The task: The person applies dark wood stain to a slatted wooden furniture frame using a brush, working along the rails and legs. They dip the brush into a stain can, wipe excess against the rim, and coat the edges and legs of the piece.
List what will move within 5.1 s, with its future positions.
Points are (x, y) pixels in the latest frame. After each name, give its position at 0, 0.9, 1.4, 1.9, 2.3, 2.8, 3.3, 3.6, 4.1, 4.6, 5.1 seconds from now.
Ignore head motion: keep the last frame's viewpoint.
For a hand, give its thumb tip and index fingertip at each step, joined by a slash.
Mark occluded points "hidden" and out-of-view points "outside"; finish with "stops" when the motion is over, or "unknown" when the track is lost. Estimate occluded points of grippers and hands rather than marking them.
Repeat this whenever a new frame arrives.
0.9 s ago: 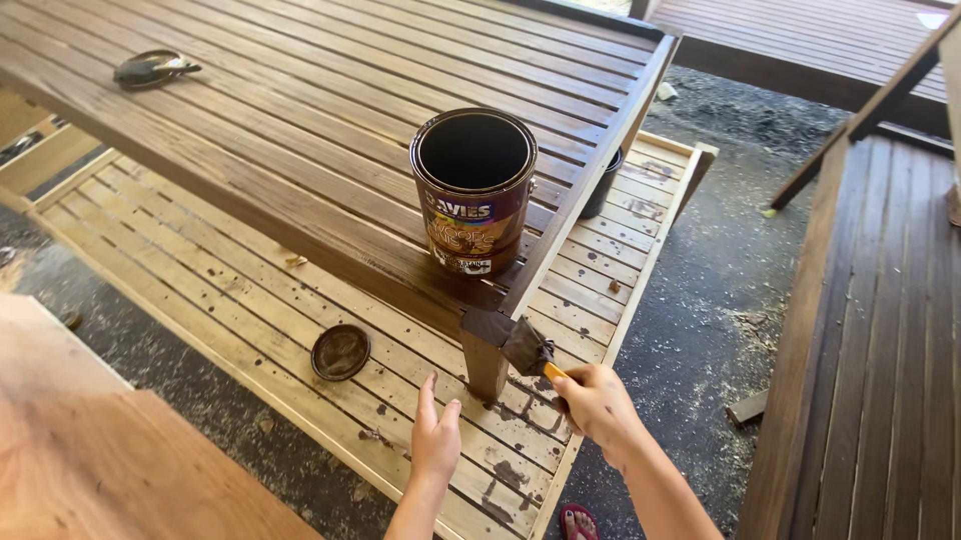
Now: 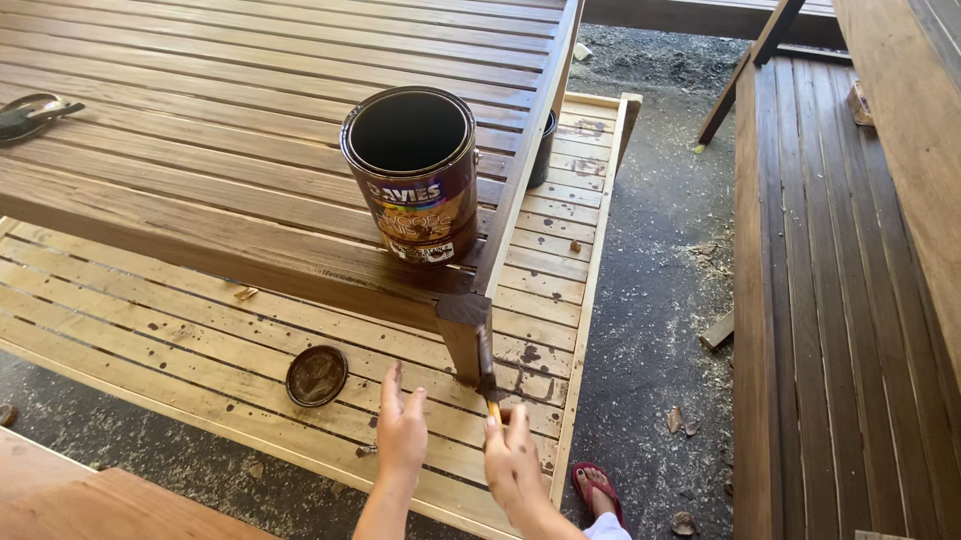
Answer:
paintbrush with yellow and black handle: (490, 390) (509, 394) (517, 403) (495, 401) (484, 412) (488, 399) (491, 406) (499, 413) (494, 417) (495, 392) (524, 405)
left hand: (419, 388)/(399, 360) (420, 394)/(402, 366) (437, 405)/(420, 374) (440, 411)/(417, 381) (429, 426)/(406, 394) (429, 435)/(407, 400) (426, 454)/(404, 420) (434, 452)/(414, 420) (430, 450)/(409, 421) (425, 448)/(403, 420) (425, 428)/(403, 403)
right hand: (495, 411)/(500, 416) (507, 420)/(519, 419) (518, 427)/(516, 432) (507, 424)/(506, 428) (487, 430)/(489, 437) (485, 405)/(488, 412) (489, 410)/(488, 417) (503, 418)/(497, 424) (505, 429)/(498, 435) (502, 400)/(500, 405) (536, 417)/(530, 425)

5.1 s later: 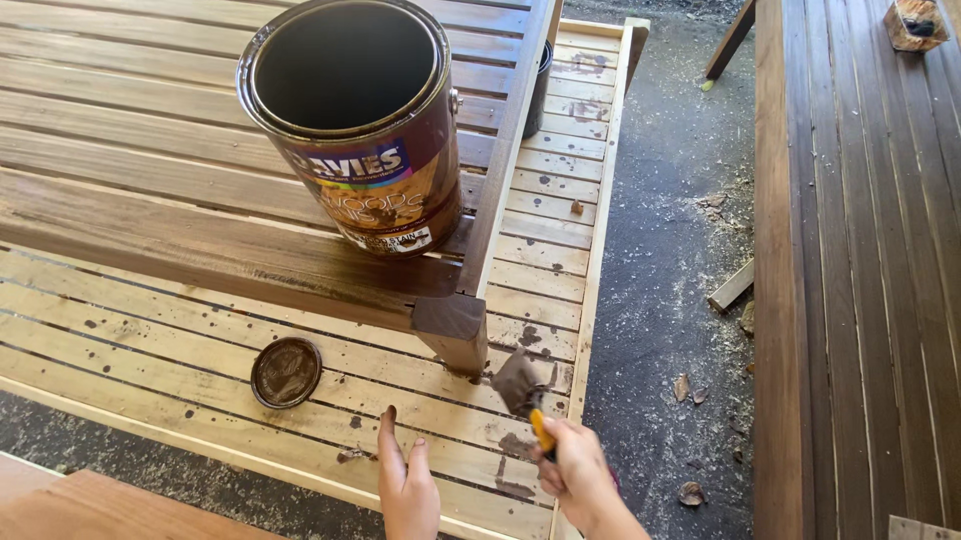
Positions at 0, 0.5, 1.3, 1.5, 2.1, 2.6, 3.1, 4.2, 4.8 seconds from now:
paintbrush with yellow and black handle: (532, 402) (506, 371) (514, 359) (554, 358) (556, 352) (532, 376) (501, 382) (504, 360) (473, 346)
left hand: (416, 440)/(389, 409) (411, 429)/(388, 398) (404, 416)/(380, 383) (411, 411)/(387, 376) (432, 424)/(398, 402) (480, 418)/(445, 408) (483, 440)/(446, 422) (487, 418)/(455, 406) (479, 424)/(444, 427)
right hand: (546, 417)/(539, 425) (529, 384)/(518, 395) (540, 376)/(527, 387) (589, 380)/(573, 396) (567, 369)/(559, 374) (530, 373)/(532, 379) (493, 371)/(498, 376) (500, 353)/(502, 357) (484, 346)/(481, 346)

